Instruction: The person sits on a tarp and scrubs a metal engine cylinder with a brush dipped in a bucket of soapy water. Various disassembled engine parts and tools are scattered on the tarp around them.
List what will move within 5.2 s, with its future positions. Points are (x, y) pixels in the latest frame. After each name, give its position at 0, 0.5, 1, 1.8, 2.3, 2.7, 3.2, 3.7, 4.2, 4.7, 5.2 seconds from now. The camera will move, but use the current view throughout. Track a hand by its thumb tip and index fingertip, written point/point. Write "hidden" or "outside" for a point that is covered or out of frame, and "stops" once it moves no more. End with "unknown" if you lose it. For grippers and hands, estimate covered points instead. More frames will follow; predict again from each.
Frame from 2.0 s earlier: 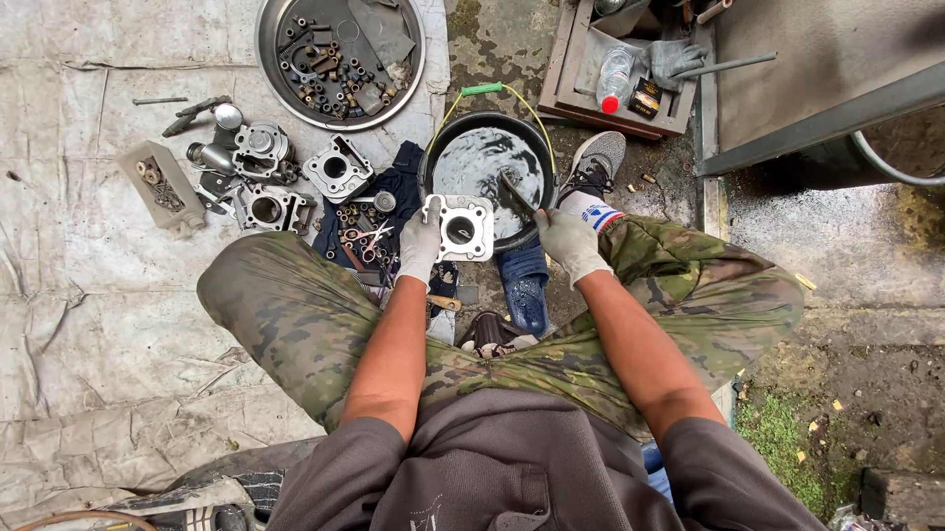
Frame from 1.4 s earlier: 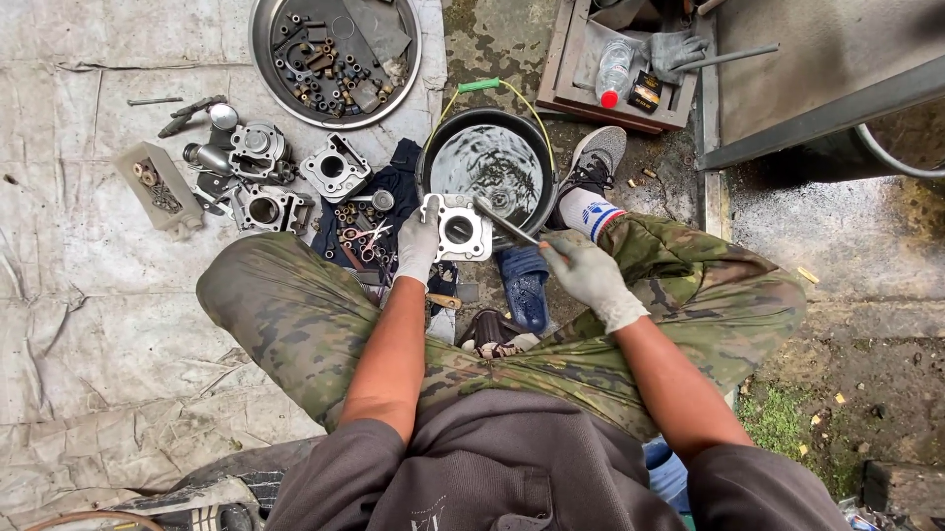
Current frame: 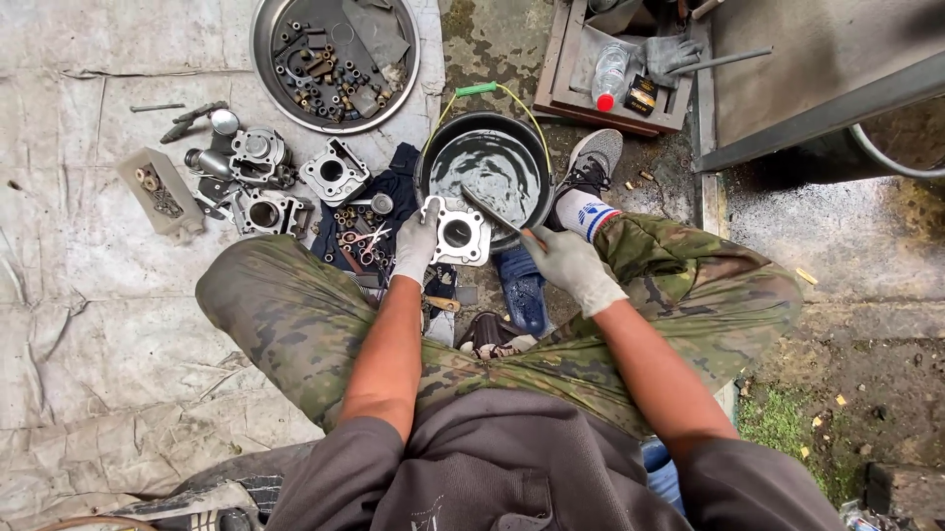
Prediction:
wire brush with orange handle: (503, 220) (519, 231) (508, 220) (499, 217) (502, 220) (512, 186) (517, 208) (500, 213) (517, 227) (527, 236) (504, 221)
left hand: (435, 198)/(423, 212) (436, 200)/(426, 213) (449, 207)/(427, 214) (453, 213)/(431, 218) (452, 210)/(428, 216) (451, 211)/(427, 216) (452, 208)/(426, 216) (454, 209)/(428, 215) (458, 211)/(431, 217) stops
right hand: (519, 238)/(526, 236) (536, 248)/(544, 244) (521, 239)/(530, 237) (511, 231)/(520, 232) (517, 237)/(527, 236) (516, 209)/(527, 214) (530, 218)/(538, 221) (517, 229)/(522, 224) (536, 236)/(538, 234) (543, 248)/(550, 248) (515, 239)/(522, 234)

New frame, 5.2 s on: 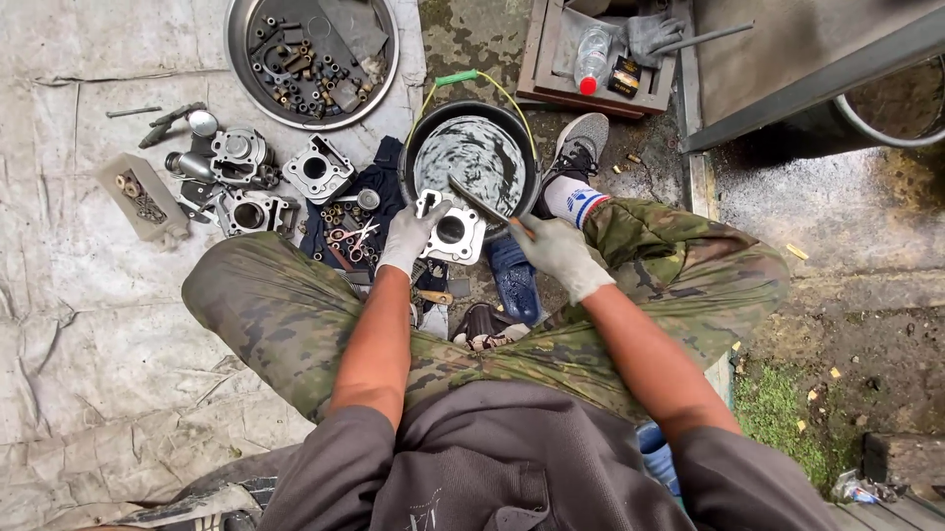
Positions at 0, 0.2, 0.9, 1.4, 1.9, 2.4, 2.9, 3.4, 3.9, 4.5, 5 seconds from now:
wire brush with orange handle: (492, 211) (503, 220) (496, 207) (503, 218) (496, 198) (519, 226) (505, 217) (517, 229) (506, 214) (515, 224) (503, 206)
right hand: (504, 228)/(511, 224) (519, 240)/(525, 237) (506, 225)/(512, 220) (512, 243)/(520, 233) (508, 224)/(514, 214) (539, 254)/(547, 247) (524, 243)/(528, 232) (531, 257)/(540, 245) (515, 243)/(523, 232) (519, 253)/(529, 246) (514, 228)/(525, 225)

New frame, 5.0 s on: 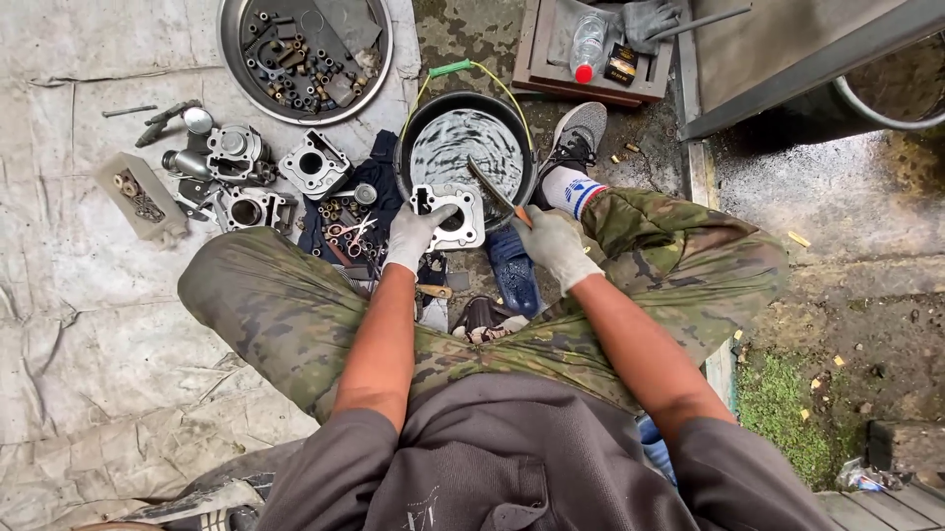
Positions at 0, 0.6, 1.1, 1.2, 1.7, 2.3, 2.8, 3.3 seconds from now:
wire brush with orange handle: (501, 196) (500, 196) (494, 202) (504, 209) (513, 216) (491, 206) (499, 217) (499, 202)
right hand: (511, 219)/(523, 215) (511, 213)/(518, 209) (512, 224)/(520, 213) (513, 234)/(522, 223) (527, 241)/(537, 230) (506, 235)/(513, 225) (512, 243)/(517, 237) (503, 236)/(505, 228)

